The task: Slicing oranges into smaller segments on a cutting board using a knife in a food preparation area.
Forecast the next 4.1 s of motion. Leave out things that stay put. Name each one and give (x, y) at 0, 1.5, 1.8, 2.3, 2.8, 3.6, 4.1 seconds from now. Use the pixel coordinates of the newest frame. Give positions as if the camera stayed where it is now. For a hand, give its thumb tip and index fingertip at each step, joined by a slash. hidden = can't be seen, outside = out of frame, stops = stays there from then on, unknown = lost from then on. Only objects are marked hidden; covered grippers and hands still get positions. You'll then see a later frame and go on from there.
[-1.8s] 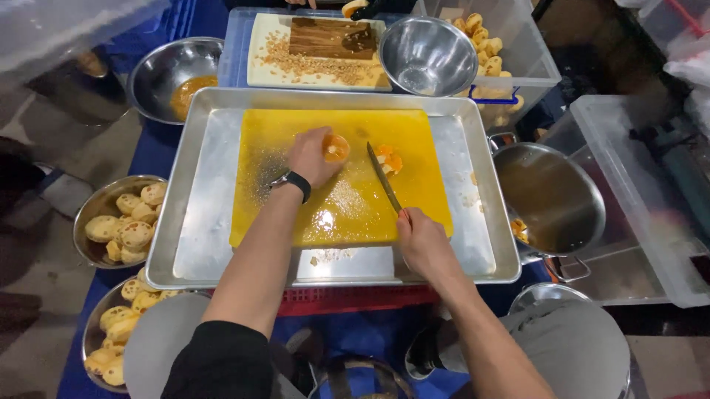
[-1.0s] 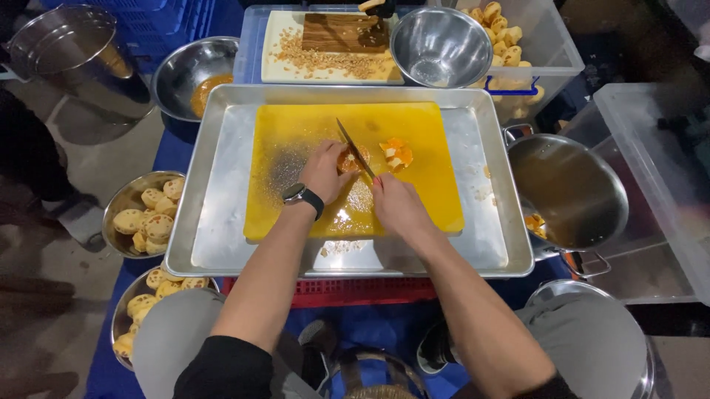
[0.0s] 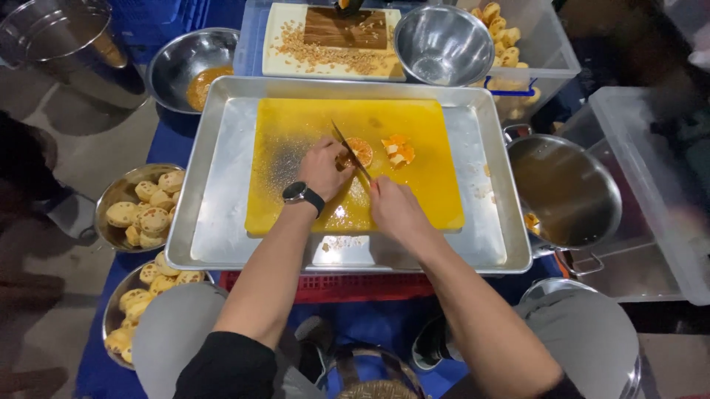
kitchen knife with red handle: (361, 167) (368, 170) (386, 200) (361, 169) (382, 209) (371, 197) (435, 178)
orange slice: (358, 154) (354, 160) (354, 154) (356, 155) (352, 155) (356, 155) (382, 148)
left hand: (352, 171)/(346, 160) (357, 173)/(352, 149) (362, 172)/(351, 155) (349, 175)/(347, 157) (345, 173)/(339, 161) (342, 171)/(340, 161) (386, 145)/(377, 137)
right hand: (370, 188)/(370, 198) (376, 188)/(378, 192) (400, 222)/(398, 233) (371, 189)/(371, 197) (402, 236)/(399, 248) (384, 216)/(383, 226) (436, 200)/(433, 210)

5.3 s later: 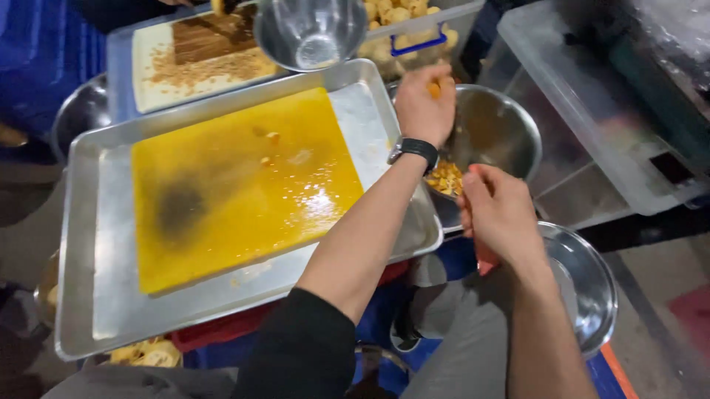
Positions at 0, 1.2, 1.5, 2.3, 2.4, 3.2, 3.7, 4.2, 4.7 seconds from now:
kitchen knife with red handle: (475, 172) (323, 158) (304, 189) (490, 159) (485, 162) (487, 109) (321, 166) (306, 183) (301, 150)
left hand: (443, 77)/(449, 70) (263, 179)/(261, 153) (266, 168)/(259, 154) (427, 131)/(427, 124) (401, 127)/(399, 120) (189, 183)/(182, 174) (190, 195)/(181, 180) (161, 195)/(154, 179) (129, 204)/(122, 188)
right hand: (470, 175)/(460, 190) (346, 175)/(345, 172) (326, 199)/(326, 195) (505, 185)/(501, 176) (496, 181)/(489, 163) (482, 124)/(492, 113) (338, 206)/(337, 180) (343, 212)/(337, 202) (322, 168)/(322, 155)

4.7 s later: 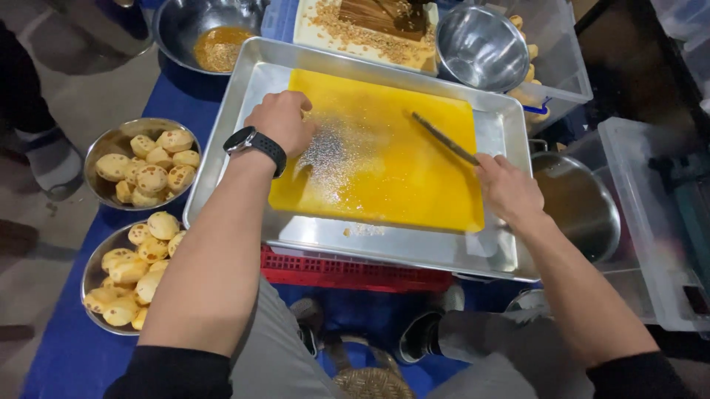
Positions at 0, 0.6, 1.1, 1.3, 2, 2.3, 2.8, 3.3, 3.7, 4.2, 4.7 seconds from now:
kitchen knife with red handle: (457, 149) (432, 168) (429, 218) (457, 147) (423, 132) (368, 212) (410, 196) (475, 194) (461, 198) (395, 196) (428, 196)
left hand: (311, 122)/(304, 106) (308, 121)/(301, 105) (280, 118)/(279, 106) (282, 121)/(273, 116) (297, 123)/(283, 119) (285, 106)/(283, 95) (289, 99)/(282, 83) (286, 105)/(277, 88) (286, 109)/(277, 94) (285, 111)/(278, 96) (299, 111)/(292, 93)
right hand: (473, 172)/(470, 161) (453, 186)/(453, 182) (454, 238)/(450, 219) (471, 171)/(468, 160) (446, 158)/(437, 146) (396, 227)/(394, 208) (442, 222)/(435, 213) (498, 224)/(488, 207) (488, 222)/(486, 221) (432, 216)/(422, 211) (459, 221)/(451, 217)

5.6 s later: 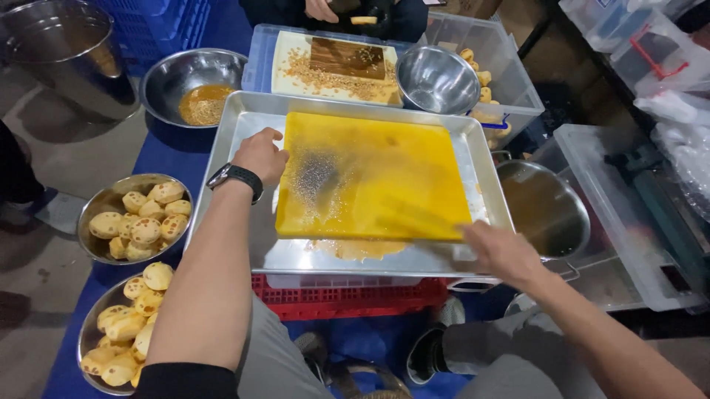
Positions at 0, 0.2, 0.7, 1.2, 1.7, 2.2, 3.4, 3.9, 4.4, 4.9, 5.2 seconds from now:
kitchen knife with red handle: (437, 221) (452, 166) (359, 215) (446, 210) (454, 190) (441, 170) (423, 182) (416, 189) (414, 196) stops
left hand: (285, 153)/(276, 138) (289, 152)/(282, 135) (286, 150)/(282, 134) (310, 158)/(306, 133) (323, 178)/(320, 145) (347, 175)/(347, 141) (377, 164)/(419, 148) (392, 150)/(427, 141) (374, 151)/(403, 141) (393, 151)/(417, 146) (391, 154)/(431, 141)
right hand: (460, 243)/(453, 234) (462, 188)/(459, 181) (389, 230)/(376, 215) (464, 231)/(471, 215) (475, 216)/(485, 200) (461, 190)/(468, 180) (439, 192)/(441, 188) (436, 197)/(439, 192) (432, 212)/(436, 210) (438, 214)/(438, 210) (430, 222)/(438, 210)

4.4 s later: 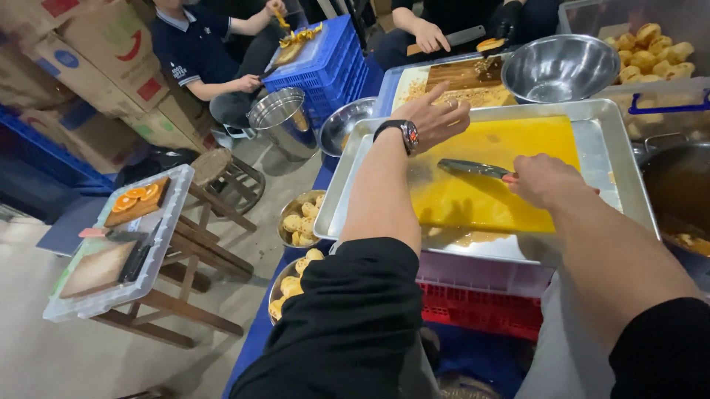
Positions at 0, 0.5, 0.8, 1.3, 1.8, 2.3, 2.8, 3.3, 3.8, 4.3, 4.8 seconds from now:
kitchen knife with red handle: (488, 170) (486, 169) (488, 170) (487, 171) (496, 168) (488, 163) (537, 129) (556, 148) (558, 161) (561, 169) (568, 164)
orange slice: hidden (557, 92) (557, 92) (557, 92) (557, 92) (557, 92) (557, 92) (557, 92) (557, 92) (557, 93) (492, 114)
left hand: (441, 131)/(468, 119) (458, 129)/(484, 121) (462, 133)/(502, 116) (464, 130)/(504, 112) (479, 108)/(522, 90) (467, 98)/(480, 93) (424, 150)/(415, 115) (412, 150)/(404, 130) (556, 82)/(558, 66) (558, 92)/(554, 73) (488, 106)/(484, 104)
right hand: (508, 184)/(517, 184) (511, 183)/(515, 182) (503, 193)/(517, 183) (500, 195)/(514, 183) (514, 183)/(522, 179) (501, 166)/(520, 167) (553, 147)/(565, 138) (580, 172)/(588, 159) (581, 176)/(583, 173) (586, 189)/(585, 179) (596, 171)/(594, 172)

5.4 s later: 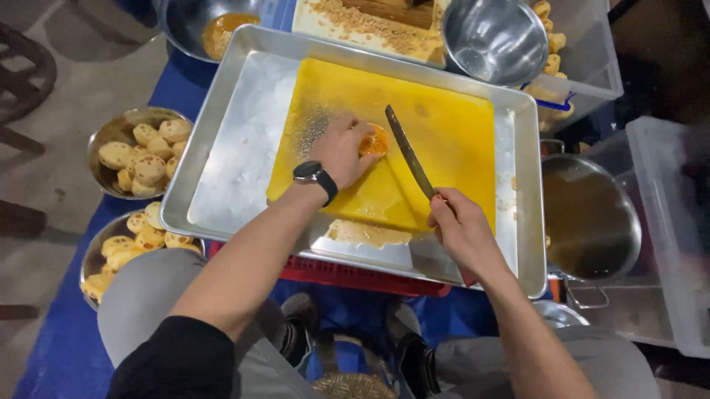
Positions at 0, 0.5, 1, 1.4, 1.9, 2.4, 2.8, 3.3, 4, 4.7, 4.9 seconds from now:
kitchen knife with red handle: (419, 174) (399, 174) (389, 148) (405, 183) (387, 150) (457, 201) (441, 189) (420, 179) (417, 180) (438, 199) (445, 193)
orange slice: (373, 142) (371, 143) (371, 140) (369, 138) (371, 137) (371, 139) (377, 146) (384, 144) stops
left hand: (377, 159)/(371, 135) (373, 153)/(372, 134) (372, 154)/(365, 140) (368, 152)/(360, 139) (369, 152)/(360, 136) (345, 152)/(383, 119) (379, 172)/(365, 140) (388, 155)/(385, 135) (389, 152)/(381, 137) (387, 153)/(380, 136) (383, 151)/(379, 133)
right hand: (439, 199)/(428, 194) (416, 197)/(410, 196) (404, 167)/(398, 173) (419, 203)/(410, 211) (399, 169)/(390, 184) (474, 221)/(461, 229) (451, 208)/(440, 217) (432, 203)/(422, 211) (427, 196)/(422, 209) (457, 219)/(449, 238) (460, 213)/(453, 227)

